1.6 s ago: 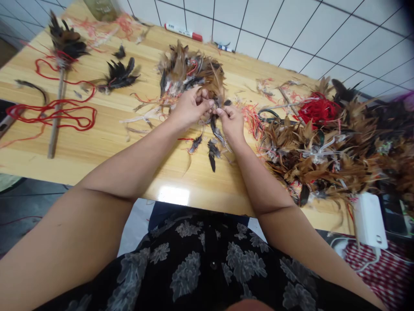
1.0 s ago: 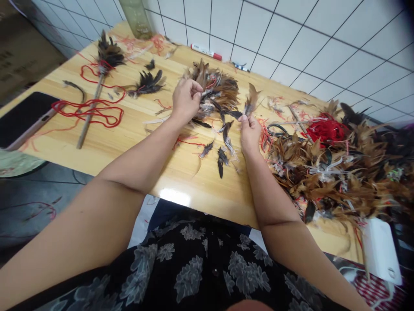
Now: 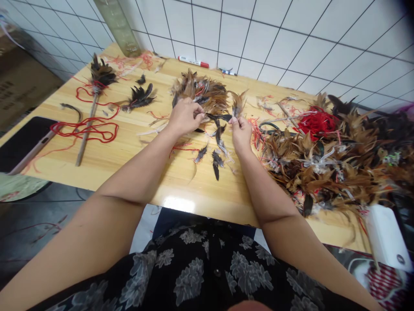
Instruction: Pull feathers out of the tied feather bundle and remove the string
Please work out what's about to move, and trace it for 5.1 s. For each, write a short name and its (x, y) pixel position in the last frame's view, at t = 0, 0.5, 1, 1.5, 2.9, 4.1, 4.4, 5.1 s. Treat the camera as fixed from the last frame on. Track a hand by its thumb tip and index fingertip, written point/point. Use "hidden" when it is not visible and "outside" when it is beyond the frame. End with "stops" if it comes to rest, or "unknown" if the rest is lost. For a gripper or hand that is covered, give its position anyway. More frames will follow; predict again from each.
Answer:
small bunch of brown feathers: (237, 105) (236, 105) (223, 105) (219, 107) (221, 107) (223, 107) (221, 108) (220, 109)
left hand: (200, 117)/(202, 116) (203, 114)/(201, 114) (223, 114)/(210, 119) (225, 115)/(211, 121) (218, 108)/(213, 119) (219, 123)/(213, 117) unknown
right hand: (230, 111)/(229, 124) (229, 111)/(227, 125) (217, 116)/(219, 128) (213, 119)/(217, 129) (215, 116)/(218, 128) (219, 115)/(221, 127) (215, 118)/(219, 128) (208, 121)/(218, 132)

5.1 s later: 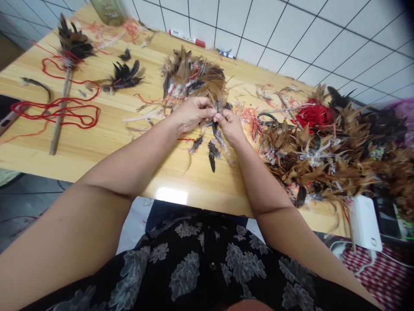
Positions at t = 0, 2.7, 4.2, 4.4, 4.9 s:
small bunch of brown feathers: (217, 95) (239, 90) (224, 92) (218, 91) (219, 96)
left hand: (227, 111)/(211, 112) (206, 113)/(206, 111) (219, 96)/(203, 103) (221, 104)/(204, 105) (221, 110)/(207, 107)
right hand: (204, 109)/(215, 122) (229, 99)/(222, 111) (215, 102)/(215, 113) (211, 104)/(215, 119) (206, 109)/(217, 122)

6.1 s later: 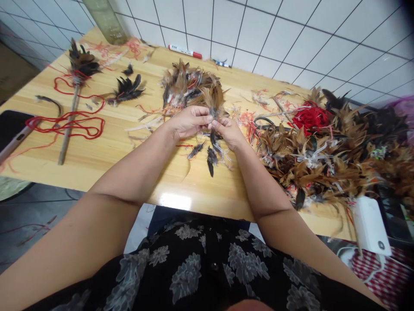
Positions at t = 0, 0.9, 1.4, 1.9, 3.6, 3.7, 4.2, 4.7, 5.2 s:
small bunch of brown feathers: (214, 101) (212, 99) (210, 96) (213, 98) (214, 100) (214, 100) (216, 100) (234, 97) (236, 95)
right hand: (200, 117)/(210, 128) (200, 115)/(212, 125) (202, 113)/(213, 122) (205, 117)/(217, 124) (207, 119)/(217, 123) (205, 118)/(216, 125) (204, 110)/(214, 125) (215, 103)/(221, 120) (218, 100)/(224, 118)

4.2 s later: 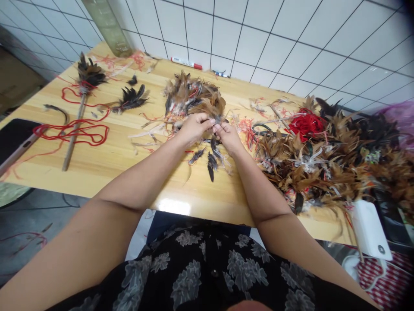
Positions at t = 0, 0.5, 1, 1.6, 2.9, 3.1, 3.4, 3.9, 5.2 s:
small bunch of brown feathers: (215, 108) (232, 105) (234, 104) (229, 104) (215, 111) (215, 110) (213, 109) (210, 109) (203, 109)
left hand: (218, 122)/(211, 128) (192, 107)/(188, 106) (196, 115)/(192, 114) (192, 117)/(190, 114) (213, 127)/(209, 120) (213, 128)/(206, 119) (218, 127)/(204, 123) (221, 120)/(208, 122) (215, 111)/(205, 118)
right hand: (205, 118)/(214, 132) (215, 111)/(221, 126) (218, 108)/(223, 125) (215, 111)/(221, 126) (203, 123)/(214, 135) (201, 126)/(209, 136) (202, 125)/(209, 136) (199, 127)/(209, 135) (202, 119)/(211, 130)

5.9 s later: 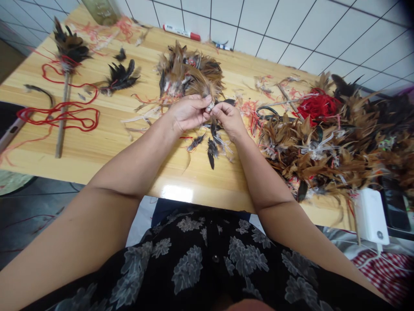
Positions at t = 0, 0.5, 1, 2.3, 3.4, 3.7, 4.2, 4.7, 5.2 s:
small bunch of brown feathers: (204, 89) (205, 89) (212, 89) (213, 89) (213, 88) (242, 84) (229, 86) stops
left hand: (217, 96)/(207, 101) (216, 99)/(207, 103) (220, 110)/(209, 105) (222, 110)/(212, 107) (219, 109)/(211, 103) (206, 98)/(202, 95) (208, 105)/(199, 110) (200, 103)/(200, 105) (205, 108)/(206, 100)
right hand: (202, 102)/(213, 113) (209, 100)/(214, 111) (203, 106)/(215, 117) (201, 112)/(211, 122) (205, 103)/(215, 116) (225, 88)/(225, 107) (217, 94)/(218, 110) (215, 96)/(218, 111) (216, 95)/(221, 110)

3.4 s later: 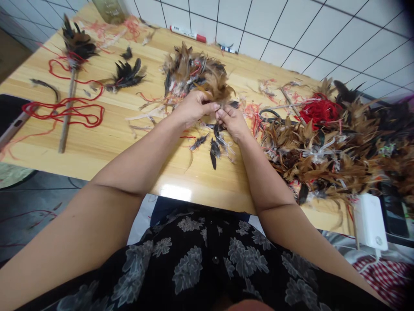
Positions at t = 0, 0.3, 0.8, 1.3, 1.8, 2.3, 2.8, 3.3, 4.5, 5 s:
small bunch of brown feathers: (217, 89) (246, 86) (233, 88) (232, 88) (235, 88) (233, 88) (222, 89) (237, 86) (237, 87) (224, 90)
left hand: (223, 111)/(215, 104) (210, 99)/(206, 96) (212, 106)/(202, 110) (204, 104)/(204, 105) (209, 108)/(210, 101) (211, 100)/(205, 100) (223, 105)/(215, 103) (215, 97)/(210, 95) (218, 103)/(205, 103) (225, 107)/(210, 106)
right hand: (209, 104)/(218, 117) (230, 89)/(228, 109) (221, 95)/(222, 112) (219, 97)/(221, 112) (220, 96)/(224, 111) (218, 97)/(222, 112) (212, 100)/(217, 115) (219, 94)/(224, 111) (221, 95)/(223, 111) (213, 101)/(219, 115)

